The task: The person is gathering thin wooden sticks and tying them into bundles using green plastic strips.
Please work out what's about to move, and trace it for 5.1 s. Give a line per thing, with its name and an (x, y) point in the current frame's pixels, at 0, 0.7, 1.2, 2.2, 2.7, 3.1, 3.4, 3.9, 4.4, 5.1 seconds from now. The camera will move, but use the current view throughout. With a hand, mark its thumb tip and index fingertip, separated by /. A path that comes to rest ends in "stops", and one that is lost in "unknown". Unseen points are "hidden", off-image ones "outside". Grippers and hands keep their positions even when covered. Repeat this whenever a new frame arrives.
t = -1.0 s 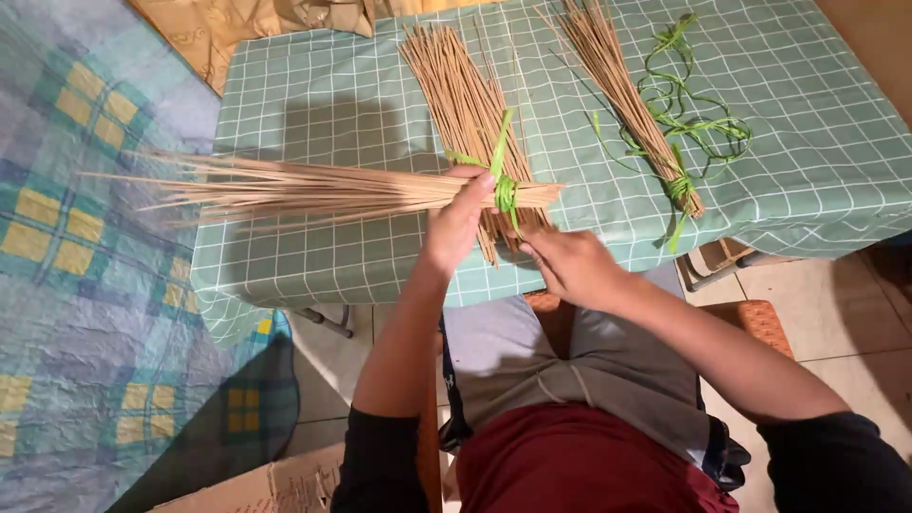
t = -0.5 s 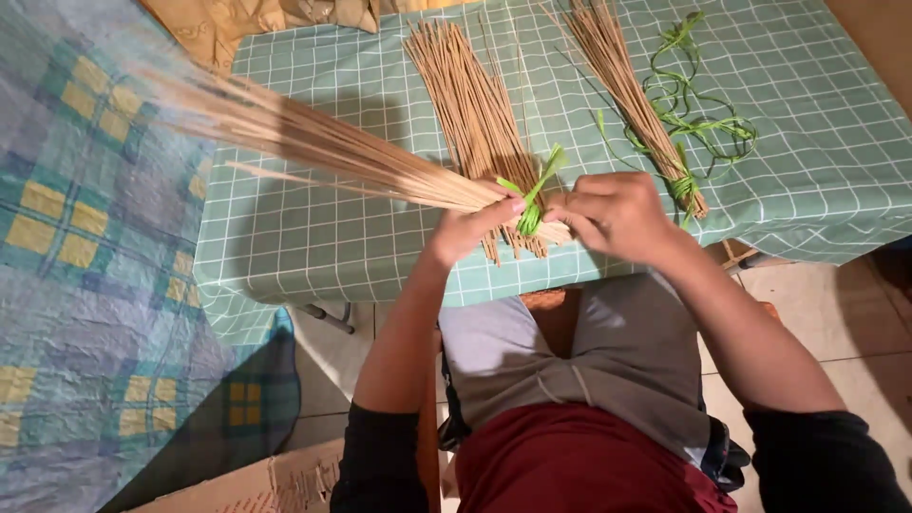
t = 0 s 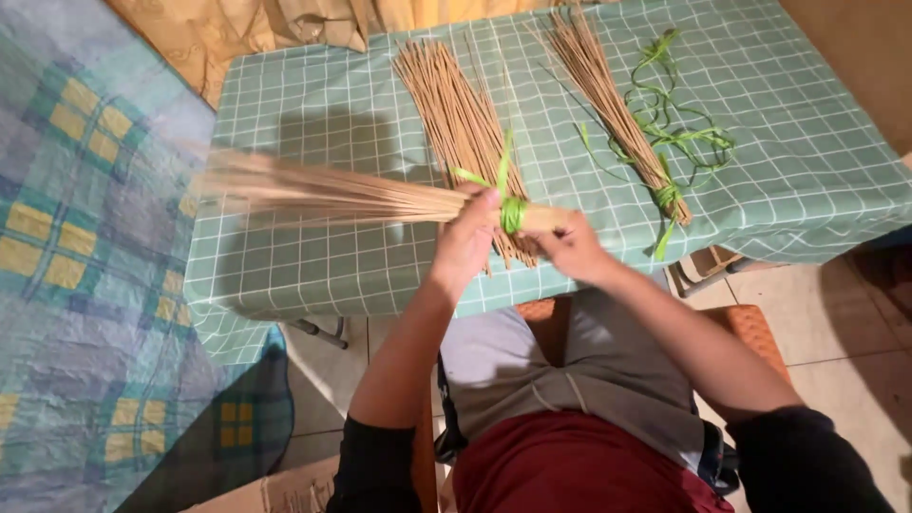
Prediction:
bundle of pale wooden sticks tied with green strip: (378, 198) (333, 196) (342, 203) (350, 215) (338, 216) (338, 218) (336, 225) (334, 222) (327, 220) (306, 228)
left hand: (500, 188)/(501, 190) (495, 182)/(490, 186) (509, 186)/(505, 183) (523, 203)/(521, 193) (534, 208)/(531, 209) (525, 195)/(521, 194) (523, 197)/(521, 195) (525, 193)/(519, 192) (526, 200)/(523, 200) (542, 207)/(540, 205)
right hand: (522, 227)/(512, 234) (517, 225)/(520, 236) (526, 215)/(519, 215) (529, 207)/(540, 205) (533, 204)/(530, 208) (530, 209)/(547, 191) (524, 206)/(532, 191) (537, 220)/(523, 206) (523, 216)/(537, 201) (534, 207)/(537, 205)

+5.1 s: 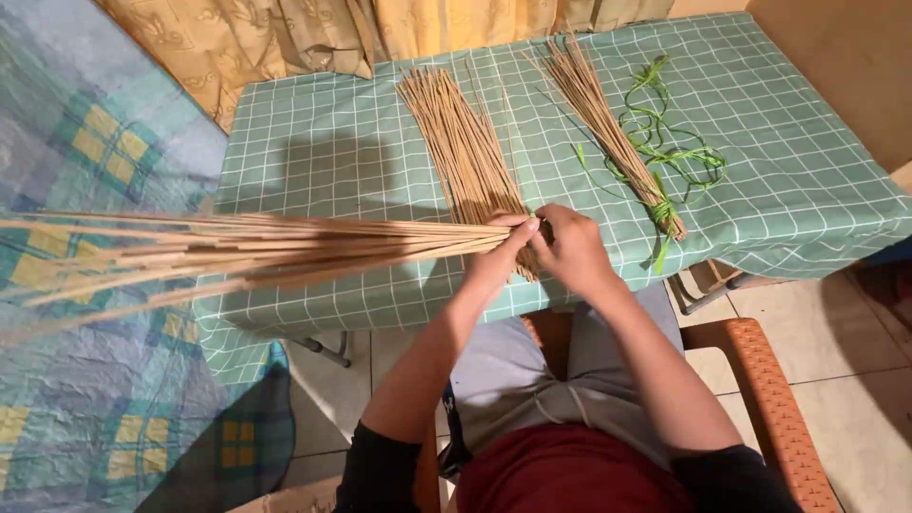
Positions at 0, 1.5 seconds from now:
bundle of pale wooden sticks tied with green strip: (314, 245) (318, 215)

